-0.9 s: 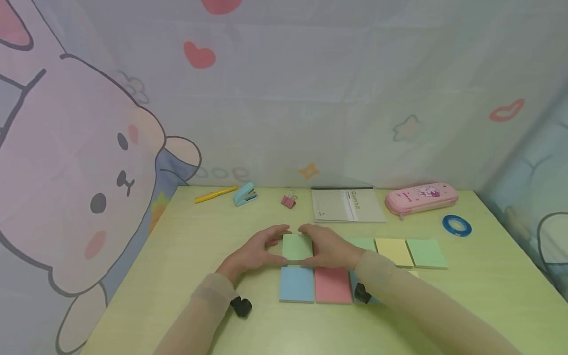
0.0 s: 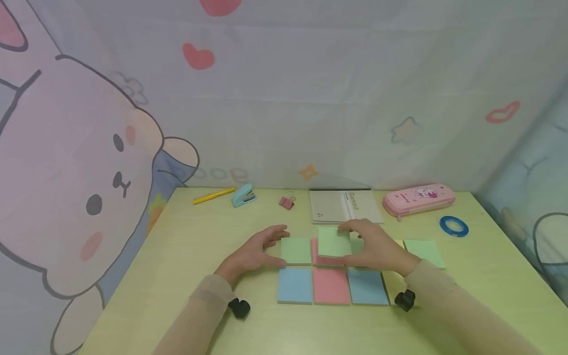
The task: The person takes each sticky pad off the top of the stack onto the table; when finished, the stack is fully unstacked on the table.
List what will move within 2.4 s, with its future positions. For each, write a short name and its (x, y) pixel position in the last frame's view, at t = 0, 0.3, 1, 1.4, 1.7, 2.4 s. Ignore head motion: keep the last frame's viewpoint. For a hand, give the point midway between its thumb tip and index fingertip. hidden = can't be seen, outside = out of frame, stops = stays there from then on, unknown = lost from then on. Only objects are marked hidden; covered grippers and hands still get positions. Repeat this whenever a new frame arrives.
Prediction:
green sticky note pad: (334, 242) (374, 248) (445, 275) (447, 288) (446, 288) (441, 289)
right hand: (331, 242) (371, 246) (434, 271) (439, 285) (437, 284) (434, 288)

